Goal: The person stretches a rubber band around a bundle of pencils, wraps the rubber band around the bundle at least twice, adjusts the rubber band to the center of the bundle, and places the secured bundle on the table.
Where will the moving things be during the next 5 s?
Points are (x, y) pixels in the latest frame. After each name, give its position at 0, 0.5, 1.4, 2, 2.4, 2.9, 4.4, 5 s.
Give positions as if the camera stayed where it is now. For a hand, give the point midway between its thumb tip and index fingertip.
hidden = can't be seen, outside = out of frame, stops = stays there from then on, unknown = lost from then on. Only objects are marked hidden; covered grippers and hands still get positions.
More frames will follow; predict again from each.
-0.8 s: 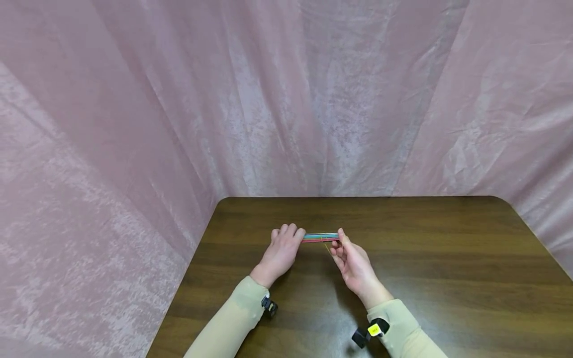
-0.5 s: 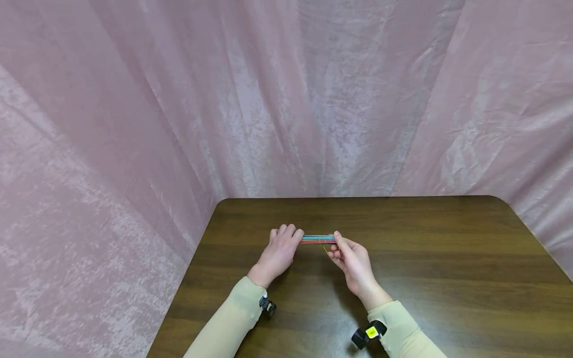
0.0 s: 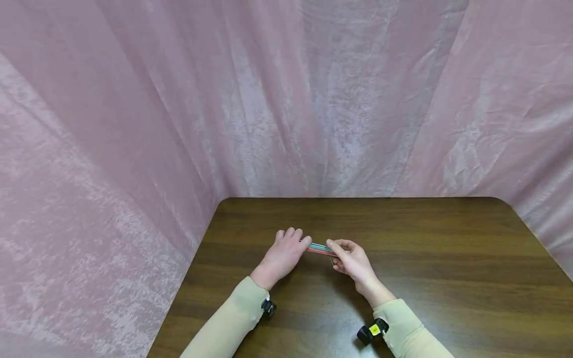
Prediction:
bundle of colored pencils: (318, 249) (316, 243) (319, 243) (324, 248) (327, 249) (330, 251) stops
left hand: (301, 244) (297, 240) (300, 241) (301, 242) (308, 247) (308, 250) (316, 253) (312, 256)
right hand: (328, 242) (335, 239) (331, 244) (336, 254) (336, 254) (339, 256) (331, 252) (336, 259)

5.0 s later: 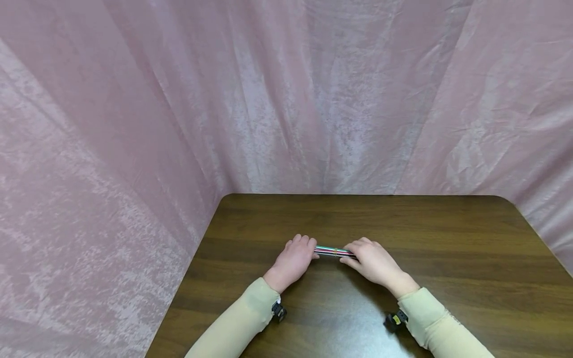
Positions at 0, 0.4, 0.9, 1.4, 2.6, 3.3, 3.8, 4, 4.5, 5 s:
left hand: (313, 252) (321, 253) (321, 254) (319, 254) (318, 254) (320, 253) (323, 245) stops
right hand: (337, 256) (330, 254) (330, 255) (331, 256) (336, 258) (341, 253) (344, 247) stops

